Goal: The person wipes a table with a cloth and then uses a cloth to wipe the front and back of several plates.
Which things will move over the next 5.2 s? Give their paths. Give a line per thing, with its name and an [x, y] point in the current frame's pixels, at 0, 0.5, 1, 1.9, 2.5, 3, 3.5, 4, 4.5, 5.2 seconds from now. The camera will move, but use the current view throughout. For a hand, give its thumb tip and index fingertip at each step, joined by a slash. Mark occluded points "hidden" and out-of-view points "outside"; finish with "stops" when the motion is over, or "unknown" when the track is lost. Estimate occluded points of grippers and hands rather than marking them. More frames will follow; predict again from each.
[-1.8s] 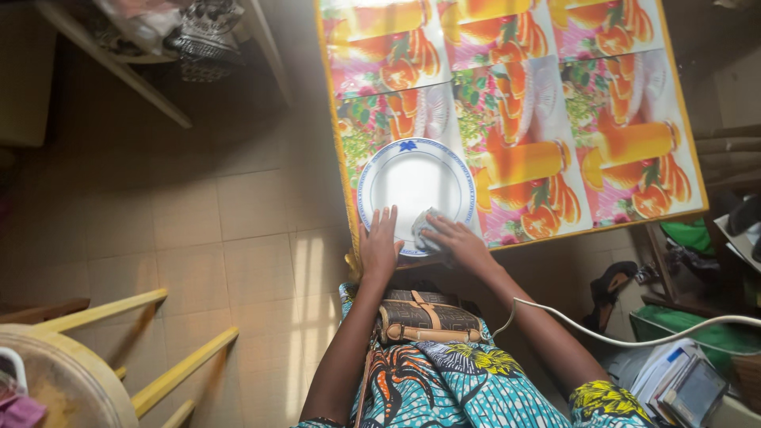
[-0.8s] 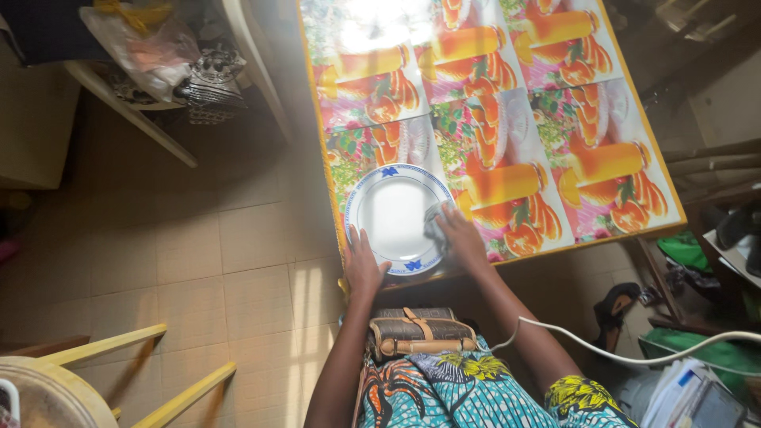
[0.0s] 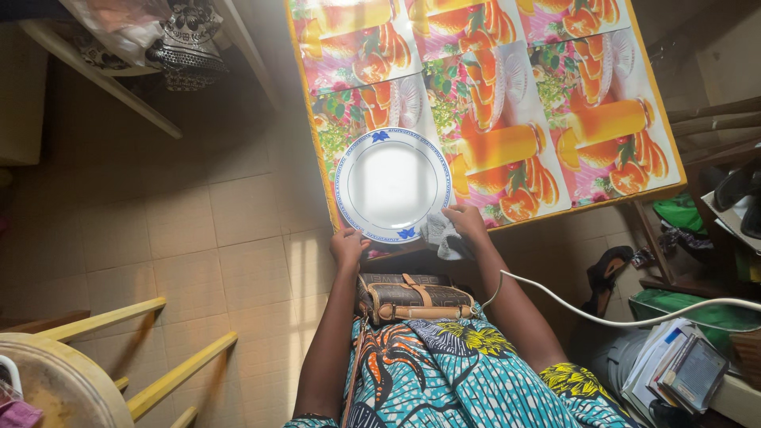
grey cloth: [444, 235] [440, 234] [441, 237] [417, 290] [323, 397] outside outside outside outside outside
left hand: [360, 230]/[357, 229] [360, 227]/[358, 226] [362, 231]/[362, 233] [338, 333]/[357, 312] outside outside outside outside outside outside
right hand: [443, 210]/[443, 211] [444, 211]/[448, 212] [445, 212]/[451, 209] [426, 277]/[408, 271] [316, 387]/[303, 384] outside outside outside outside outside

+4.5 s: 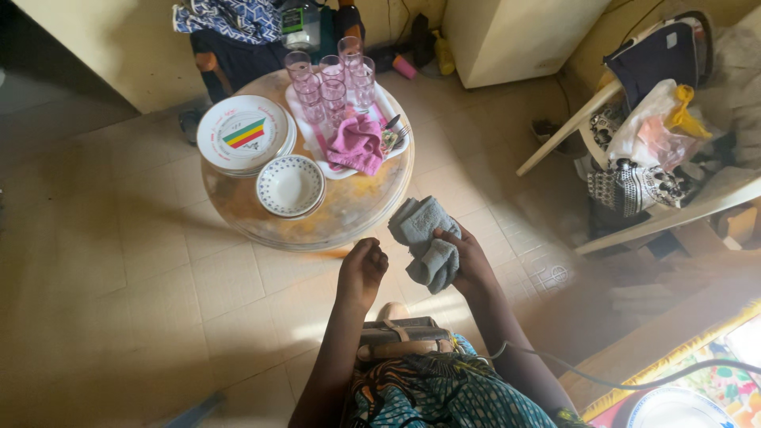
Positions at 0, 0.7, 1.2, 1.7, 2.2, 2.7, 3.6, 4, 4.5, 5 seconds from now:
grey cloth: [426, 241] [420, 203] [390, 211] [367, 199] [322, 176] [281, 188] [271, 183] [267, 175] [281, 195] [276, 237]
white plate with green, yellow and red flag: [243, 132] [243, 132] [243, 132] [243, 132] [243, 132] [243, 132] [277, 151] [267, 143] [261, 133] [289, 156]
left hand: [367, 241]/[374, 244] [359, 197]/[363, 200] [310, 199]/[314, 200] [281, 177]/[304, 173] [261, 172]/[286, 169] [223, 185]/[234, 184] [240, 169]/[231, 171] [227, 151]/[226, 159] [213, 145]/[218, 143] [228, 153]/[239, 153]
right hand: [439, 232]/[428, 220] [434, 193]/[426, 186] [410, 182]/[397, 186] [388, 185]/[367, 186] [331, 181]/[335, 160] [295, 175]/[294, 164] [284, 173]/[285, 165] [280, 165]/[282, 157] [303, 167]/[302, 177] [293, 203]/[303, 202]

